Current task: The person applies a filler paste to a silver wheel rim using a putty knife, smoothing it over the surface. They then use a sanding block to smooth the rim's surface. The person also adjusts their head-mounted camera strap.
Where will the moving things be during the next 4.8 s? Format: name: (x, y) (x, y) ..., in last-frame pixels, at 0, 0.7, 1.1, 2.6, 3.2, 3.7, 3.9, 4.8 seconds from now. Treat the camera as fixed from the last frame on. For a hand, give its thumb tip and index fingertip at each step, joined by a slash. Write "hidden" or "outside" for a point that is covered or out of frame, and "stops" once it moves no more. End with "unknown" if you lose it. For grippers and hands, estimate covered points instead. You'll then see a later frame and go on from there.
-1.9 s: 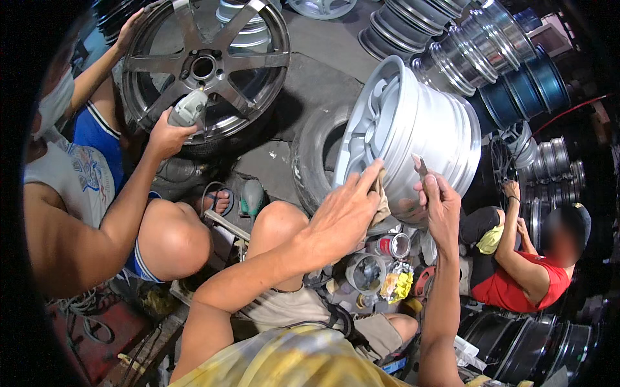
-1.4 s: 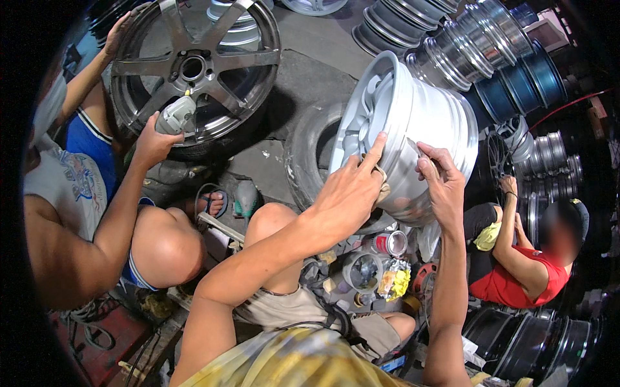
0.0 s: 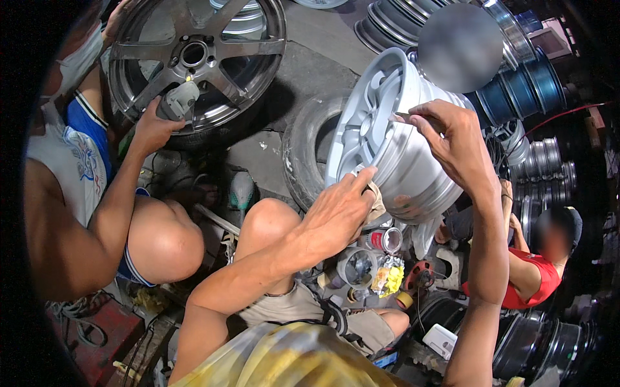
silver wheel rim: (399, 135) (403, 134) (403, 134) (400, 143) (425, 146) (423, 148) (424, 149) (427, 152)
small putty knife: (407, 118) (403, 152) (430, 128) (433, 219) (474, 223) (472, 226) stops
beige rag: (375, 203) (360, 237) (347, 245) (323, 247) stops
left hand: (359, 215)/(364, 202) (350, 236)/(352, 230) (342, 244)/(345, 235) (351, 175)/(329, 179) (433, 199)/(419, 199) (459, 214)/(448, 209) (456, 219)/(449, 212) (446, 223)/(447, 211)
right hand: (417, 121)/(418, 118) (414, 149)/(413, 148) (445, 138)/(441, 140) (432, 207)/(427, 210) (467, 208)/(458, 205) (471, 217)/(462, 204) stops

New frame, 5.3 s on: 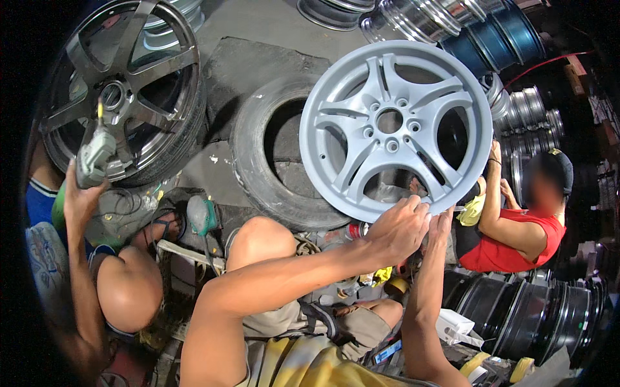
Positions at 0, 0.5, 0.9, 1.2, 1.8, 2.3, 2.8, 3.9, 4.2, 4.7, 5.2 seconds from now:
silver wheel rim: (395, 131) (396, 130) (398, 129) (399, 128) (396, 128) (393, 128) (393, 125) (350, 124) (342, 117) (361, 134) (361, 134)
small putty knife: (459, 209) (457, 208) (455, 207) (454, 206) hidden hidden (428, 213) (413, 200) (368, 235) (314, 272) (336, 257)
beige rag: (306, 247) (306, 247) (306, 247) (306, 247) (306, 247) (306, 247) (306, 247) (306, 247) (306, 247) (306, 247) (292, 239)
left hand: (428, 219)/(423, 210) (422, 220)/(413, 216) (423, 216)/(416, 214) (426, 211)/(419, 210) (425, 213)/(418, 207) (420, 215)/(414, 210) (414, 216)/(404, 211) (321, 60)/(315, 75) (292, 49)/(296, 61) (311, 241)/(293, 242) (299, 261)/(283, 240)
right hand: (458, 199)/(446, 186) (453, 193)/(438, 180) (452, 191)/(435, 179) (451, 190)/(434, 179) (454, 194)/(441, 182) (451, 196)/(438, 183) (444, 205)/(429, 193) (403, 192)/(378, 196) (372, 225)/(344, 226) (318, 277)/(316, 276) (346, 264)/(327, 260)

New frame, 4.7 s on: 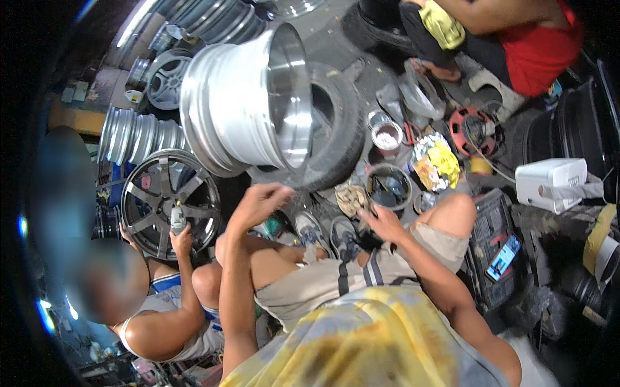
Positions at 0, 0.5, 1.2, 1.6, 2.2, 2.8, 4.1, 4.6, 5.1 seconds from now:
small putty knife: (362, 210) (378, 184) (355, 213) (357, 213) (361, 215) (412, 126) hidden hidden hidden
red filler paste can: (387, 139) (387, 139) (387, 139) (387, 139) (387, 139) (387, 139) (387, 139) (379, 146) (390, 118)
round metal can lid: (379, 120) (379, 120) (379, 120) (379, 120) (379, 120) (379, 120) (383, 133) (386, 137) (387, 112)
left hand: (284, 188)/(285, 197) (368, 208)/(344, 200) (344, 206)/(341, 205) (352, 207)/(353, 214) (333, 211)/(323, 210) (344, 223)/(341, 209) (343, 225)/(346, 217) (354, 220)/(347, 212) (223, 132)/(229, 135)
right hand: (363, 211)/(373, 213) (391, 184)/(374, 192) (358, 215)/(358, 221) (358, 219)/(360, 223) (367, 223)/(372, 224) (408, 131)/(413, 122) (391, 151)/(396, 126) (391, 157)/(381, 127) (397, 125)/(390, 101)

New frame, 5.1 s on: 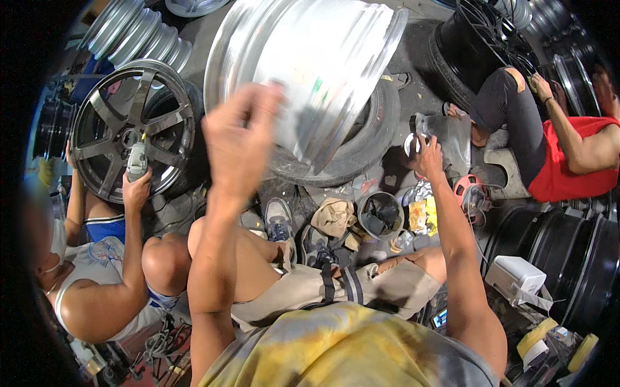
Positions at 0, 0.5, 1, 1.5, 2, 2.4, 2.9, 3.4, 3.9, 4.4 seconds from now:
silver wheel rim: (305, 75) (296, 81) (306, 68) (309, 64) (306, 62) (314, 63) (335, 77) (327, 75) (323, 77) (322, 79)
left hand: (279, 96)/(279, 101) (208, 91)/(207, 103) (209, 91)/(214, 98) (230, 89)/(217, 114) (232, 93)/(218, 110) (233, 82)/(231, 102) (310, 59)/(292, 89) (300, 60)/(278, 86) (303, 65)/(282, 93) (298, 71)/(279, 94)
right hand: (411, 158)/(418, 133) (394, 200)/(401, 199) (415, 178)/(421, 179) (349, 173)/(356, 163) (311, 163)/(322, 161) (344, 150)/(356, 151) (417, 123)/(409, 127) (392, 167)/(391, 162) (391, 174)/(396, 169) (399, 165)/(405, 166)

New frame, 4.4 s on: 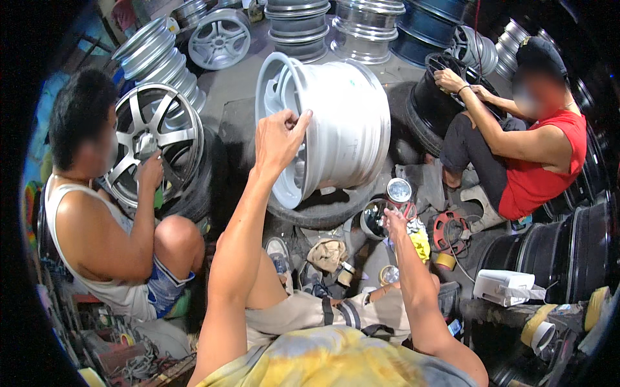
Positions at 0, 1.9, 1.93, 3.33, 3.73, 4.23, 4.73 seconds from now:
silver wheel rim: (323, 126) (320, 150) (320, 150) (320, 150) (320, 150) (326, 126) (325, 127)
small dark sanding block: (386, 219) (385, 193) (393, 199) (420, 174) (405, 177) (414, 176) (418, 162)
left hand: (309, 114)/(293, 131) (335, 328)/(335, 325) (332, 331)/(333, 329) (363, 276)/(357, 269) (310, 96)/(317, 107) (291, 83)/(300, 92) (277, 85)/(292, 100)
right hand: (383, 209)/(388, 210) (386, 199)/(390, 197) (387, 203)/(391, 204) (414, 179)/(422, 174) (396, 185)/(407, 179) (404, 173)/(409, 170) (412, 165)/(416, 160)

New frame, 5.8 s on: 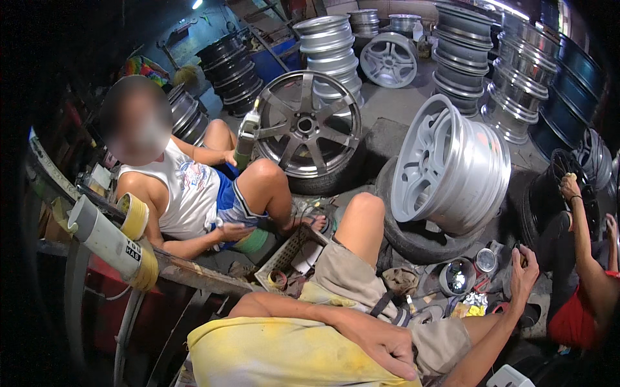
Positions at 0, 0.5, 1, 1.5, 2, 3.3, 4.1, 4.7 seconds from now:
small dark sanding block: (521, 259) (514, 257) (497, 241) (471, 156) (473, 145) (471, 141) (474, 157) (473, 156)
left hand: (410, 375)/(379, 359) outside (423, 371)/(410, 354) (409, 235)/(395, 238) (395, 209)/(382, 216) (435, 193)/(432, 188) stops
right hand: (518, 251)/(521, 248) (510, 250)/(514, 247) (494, 241)/(498, 232) (467, 161)/(470, 153) (471, 149)/(472, 142) (470, 147)/(469, 141) (472, 164)/(472, 157) (470, 163)/(471, 157)

